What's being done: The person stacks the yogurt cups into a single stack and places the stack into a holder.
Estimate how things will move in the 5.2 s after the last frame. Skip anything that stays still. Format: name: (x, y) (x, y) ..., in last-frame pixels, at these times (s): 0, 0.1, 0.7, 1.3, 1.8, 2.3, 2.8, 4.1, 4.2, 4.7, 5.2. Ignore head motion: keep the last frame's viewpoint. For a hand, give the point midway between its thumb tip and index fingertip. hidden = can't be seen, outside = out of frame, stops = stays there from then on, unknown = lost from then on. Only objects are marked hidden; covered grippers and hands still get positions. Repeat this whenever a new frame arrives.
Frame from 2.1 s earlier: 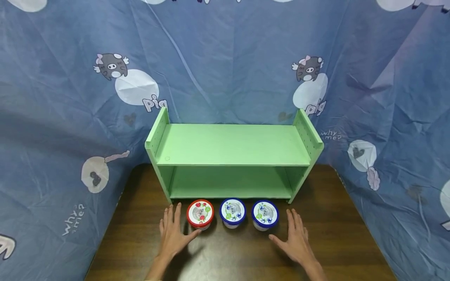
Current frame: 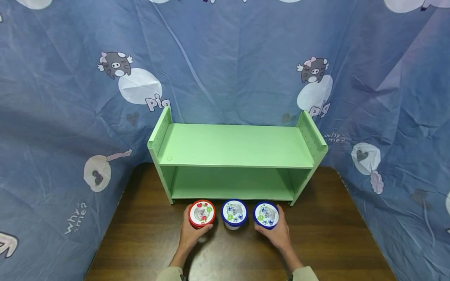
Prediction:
yogurt cup with blue lid: (266, 216) (266, 216) (268, 214) (266, 207) (261, 200) (250, 197) (241, 200) (236, 204) stops
right hand: (263, 212) (263, 212) (264, 209) (262, 203) (258, 195) (248, 193) (238, 195) (235, 199) stops

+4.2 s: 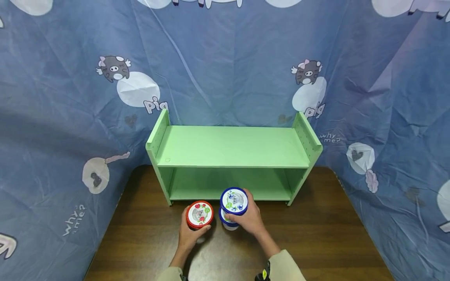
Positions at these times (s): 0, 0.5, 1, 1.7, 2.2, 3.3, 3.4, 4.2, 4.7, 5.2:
yogurt cup with red lid: (200, 216) (199, 215) (197, 210) (200, 202) (205, 195) (223, 191) (225, 191) (234, 192) stops
left hand: (199, 212) (198, 209) (197, 206) (199, 197) (203, 191) (221, 185) (222, 185) (230, 185) stops

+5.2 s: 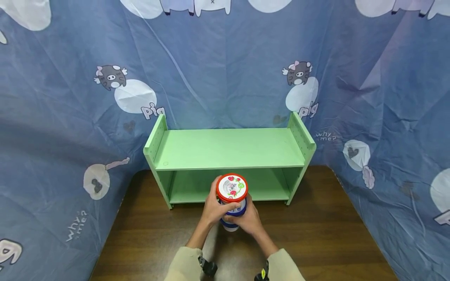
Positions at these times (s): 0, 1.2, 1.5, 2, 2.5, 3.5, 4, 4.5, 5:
left hand: (227, 187) (221, 200) (220, 203) (220, 206) (223, 209) (225, 211) (225, 211) stops
right hand: (231, 199) (260, 192) (269, 188) (286, 179) (295, 174) (297, 156) (294, 155) stops

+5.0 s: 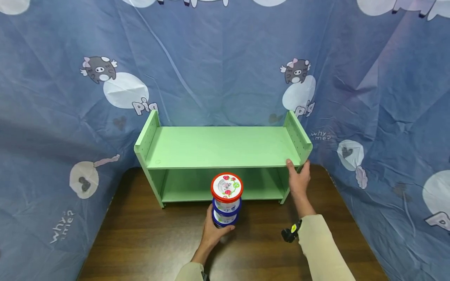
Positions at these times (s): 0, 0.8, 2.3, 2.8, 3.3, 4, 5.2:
yogurt cup with red lid: (227, 192) (227, 193) (227, 183) (226, 172) (223, 157) (224, 138) (227, 99)
yogurt cup with blue lid: (226, 209) (226, 210) (227, 203) (227, 195) (225, 183) (225, 166) (227, 131)
yogurt cup with blue lid: (225, 222) (225, 223) (224, 218) (226, 212) (224, 202) (224, 186) (226, 155)
left hand: (222, 210) (223, 211) (223, 205) (224, 198) (223, 189) (223, 173) (225, 143)

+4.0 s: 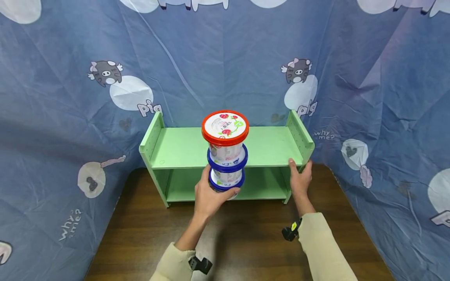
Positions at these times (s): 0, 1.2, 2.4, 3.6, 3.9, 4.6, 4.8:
yogurt cup with red lid: (226, 137) (229, 100) (232, 91) stops
yogurt cup with blue lid: (227, 165) (229, 131) (232, 120) stops
yogurt cup with blue lid: (226, 185) (228, 155) (232, 143) stops
left hand: (225, 173) (227, 142) (231, 132) (228, 132) (225, 132) (218, 140) (218, 143)

